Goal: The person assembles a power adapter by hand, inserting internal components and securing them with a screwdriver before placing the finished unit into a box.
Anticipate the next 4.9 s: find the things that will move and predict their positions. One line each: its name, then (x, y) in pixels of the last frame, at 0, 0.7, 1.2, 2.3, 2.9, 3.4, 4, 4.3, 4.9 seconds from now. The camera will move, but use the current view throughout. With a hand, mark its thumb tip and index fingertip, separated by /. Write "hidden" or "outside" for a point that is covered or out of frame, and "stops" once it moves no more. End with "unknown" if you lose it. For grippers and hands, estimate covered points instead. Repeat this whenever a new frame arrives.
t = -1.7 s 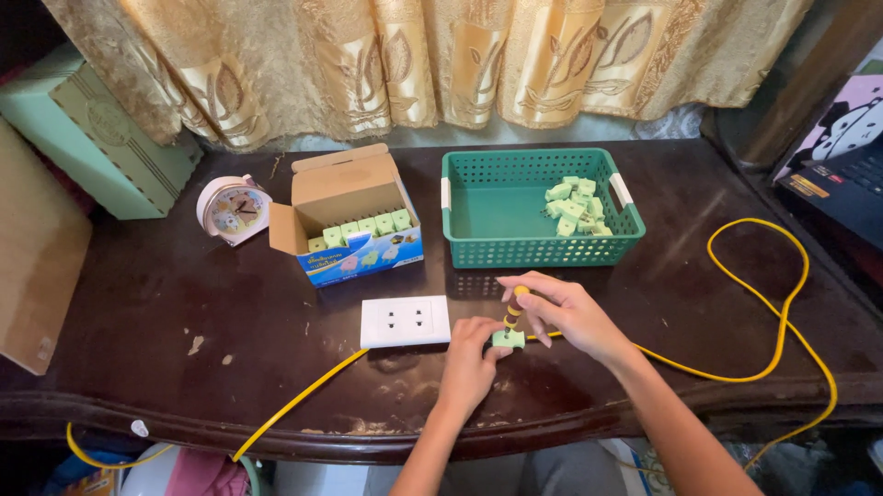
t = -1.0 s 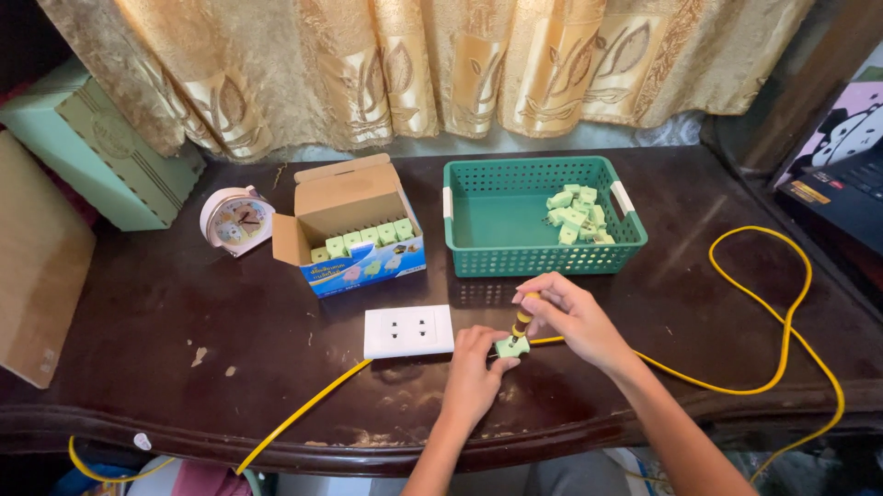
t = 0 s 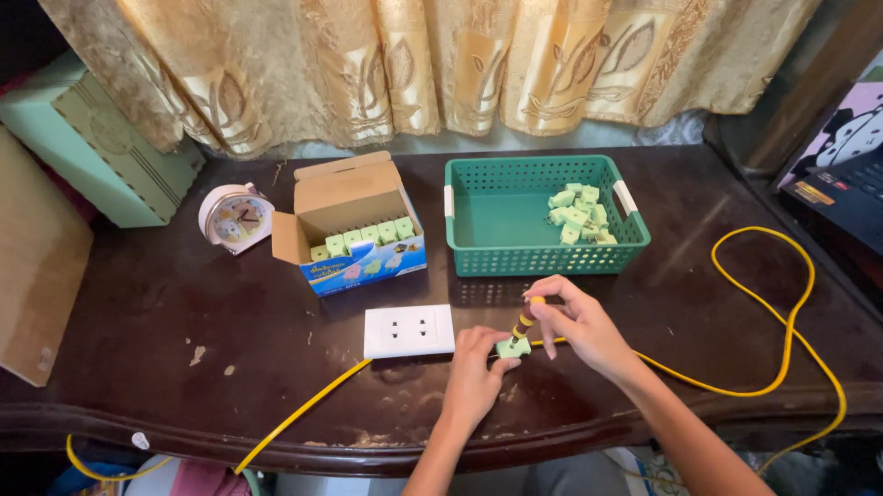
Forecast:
yellow and maroon screwdriver: (526, 320) (546, 337) (563, 381) (559, 383) (546, 359) (536, 341) (530, 334) (527, 329) (520, 320)
right hand: (536, 306)/(529, 302) (548, 335)/(557, 333) (530, 355)/(537, 383) (528, 360)/(541, 389) (546, 368)/(539, 374) (532, 348)/(552, 357) (539, 366)/(529, 356) (551, 364)/(523, 348) (520, 310)/(511, 300)

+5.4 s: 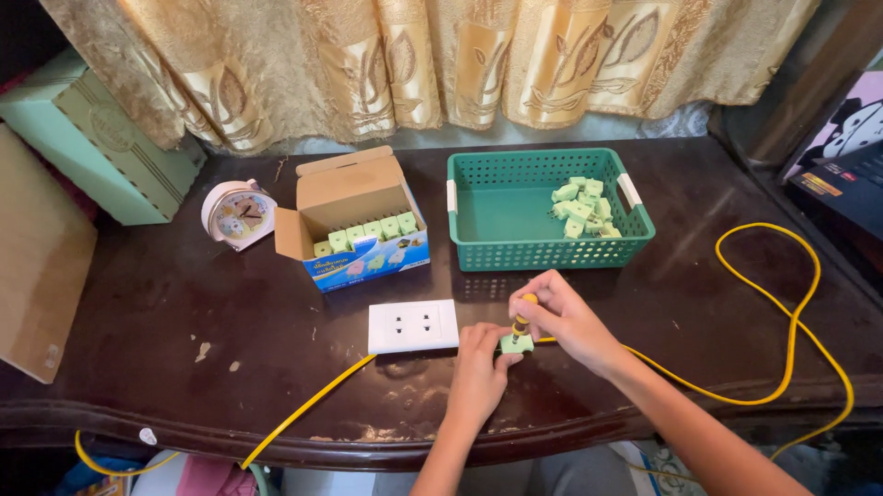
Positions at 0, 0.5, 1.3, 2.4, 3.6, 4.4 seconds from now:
right hand: (519, 304)/(521, 300) (531, 297)/(506, 277) (511, 299)/(515, 297) (513, 295)/(513, 296) (515, 298)/(518, 299) (514, 310)/(496, 286)

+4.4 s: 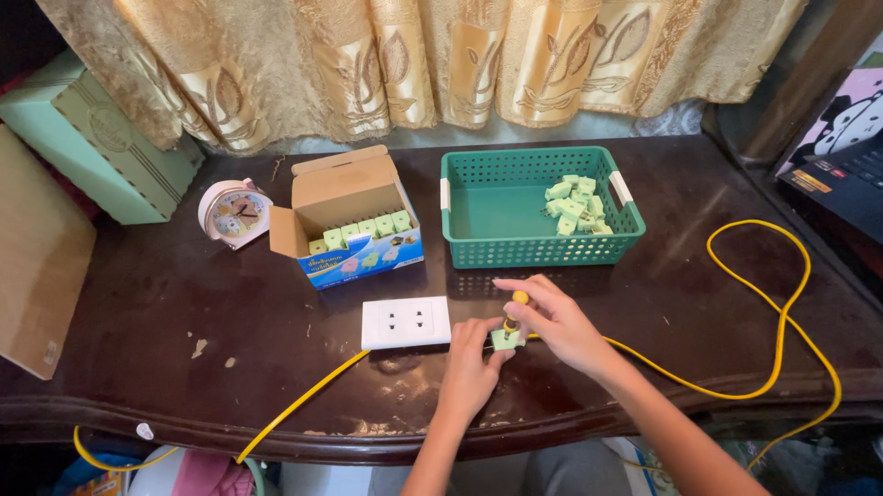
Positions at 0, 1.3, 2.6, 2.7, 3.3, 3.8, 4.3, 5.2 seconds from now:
yellow and maroon screwdriver: (513, 313) (520, 311) (528, 305) (529, 310) (525, 302) (563, 307) (551, 333) (551, 333)
green plug casing half: (506, 338) (507, 338) (508, 359) (507, 359) (508, 359) (508, 359) (516, 360) (507, 358)
yellow power cable: (782, 313) (782, 313) (782, 313) (782, 313) (782, 313) (782, 313) (804, 333) (798, 332)
left hand: (511, 352)/(504, 326) (510, 352)/(502, 326) (524, 369)/(492, 329) (523, 369)/(492, 330) (531, 356)/(494, 321) (533, 380)/(506, 336) (522, 360)/(516, 347) (528, 377)/(512, 350)
right hand: (512, 306)/(495, 283) (518, 298)/(515, 293) (539, 284)/(531, 290) (538, 286)/(531, 292) (539, 288)/(532, 291) (576, 316)/(578, 304) (545, 363)/(547, 366) (552, 353)/(550, 357)

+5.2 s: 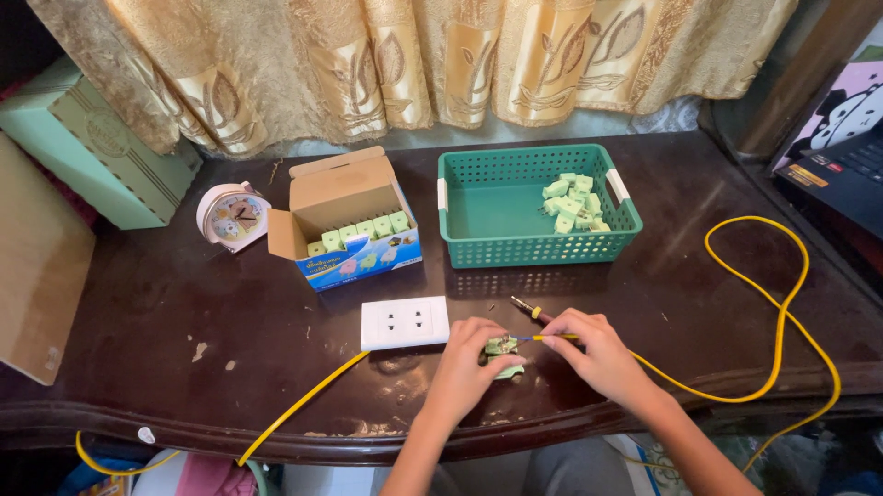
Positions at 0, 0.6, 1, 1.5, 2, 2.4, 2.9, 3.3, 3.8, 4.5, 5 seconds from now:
yellow and maroon screwdriver: (541, 316) (541, 316) (541, 316) (540, 320) (526, 335) (522, 335) (529, 338) (530, 337) (529, 340) (520, 330) (535, 342)
metal plug prong: hidden (497, 335) (493, 331) (487, 316) (476, 315) (481, 317) (487, 325) (488, 327) (491, 330) stops
left hand: (523, 362)/(507, 337) (492, 338)/(500, 338) (487, 336)/(494, 329) (479, 327)/(482, 322) (470, 324)/(472, 315) (475, 327)/(477, 318) (484, 335)/(485, 325) (486, 339)/(486, 331) (491, 342)/(491, 333) (492, 343)/(492, 332) (496, 347)/(494, 338)
right hand: (547, 339)/(545, 343) (550, 332)/(546, 336) (570, 309)/(569, 306) (534, 335)/(554, 322) (516, 344)/(523, 328) (513, 344)/(518, 336) (516, 348)/(513, 313) (518, 347)/(532, 341) (530, 325)/(520, 325) (526, 329)/(523, 331) (519, 360)/(535, 338)

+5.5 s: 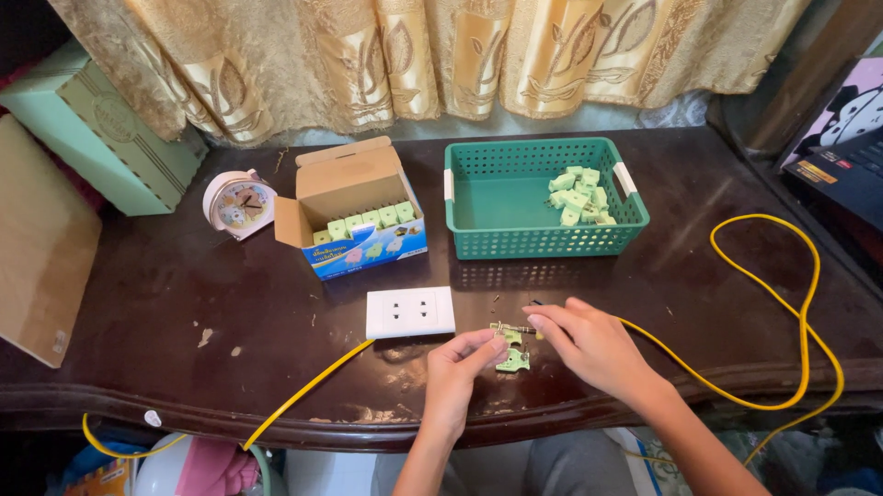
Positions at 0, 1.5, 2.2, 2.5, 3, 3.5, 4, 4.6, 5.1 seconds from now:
yellow and maroon screwdriver: (538, 333) (534, 341) (541, 330) (549, 327) (551, 329) (558, 331) (560, 333) (562, 338) (545, 344)
metal plug prong: (498, 329) (498, 337) (490, 343) (498, 359) (504, 363) hidden hidden (508, 371) (508, 371)
left hand: (502, 343)/(500, 334) (500, 348)/(500, 339) (488, 351)/(491, 342) (490, 363)/(497, 360) (486, 368)/(496, 369) (492, 361)/(502, 354) (518, 344)/(520, 352) (503, 329)/(509, 329) (499, 335)/(502, 328)
right hand: (537, 323)/(525, 314) (531, 334)/(548, 357) (543, 323)/(551, 351) (555, 318)/(542, 338) (559, 323)/(545, 342) (544, 333)/(547, 338) (547, 337)/(546, 340) (545, 343)/(560, 336) (530, 351)/(535, 339)

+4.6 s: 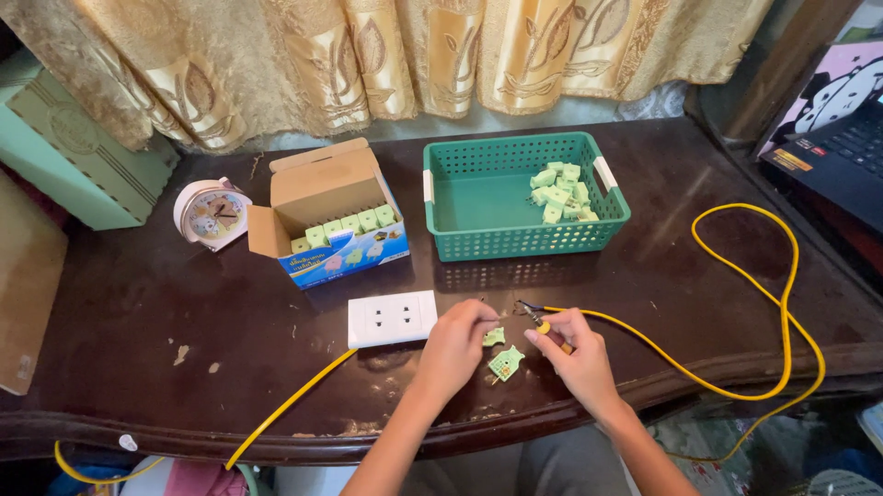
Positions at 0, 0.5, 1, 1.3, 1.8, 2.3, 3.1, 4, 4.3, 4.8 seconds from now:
yellow and maroon screwdriver: (548, 331) (531, 338) (528, 336) (515, 325) stops
metal plug prong: (499, 318) (489, 319) (486, 323) (481, 321) stops
left hand: (489, 324)/(494, 325) (484, 332)/(488, 324) (481, 333)/(484, 326) (478, 333)/(481, 326) (479, 338)/(483, 330) (473, 333)/(477, 326) (476, 333)/(478, 324) stops
right hand: (532, 337)/(546, 329) (516, 345)/(521, 333) (507, 348)/(525, 325) (515, 320)/(521, 337) (506, 338)/(524, 332) (503, 328)/(502, 334) (504, 340)/(520, 335) (507, 339)/(518, 339) (510, 321)/(514, 324) (514, 319)/(532, 343)

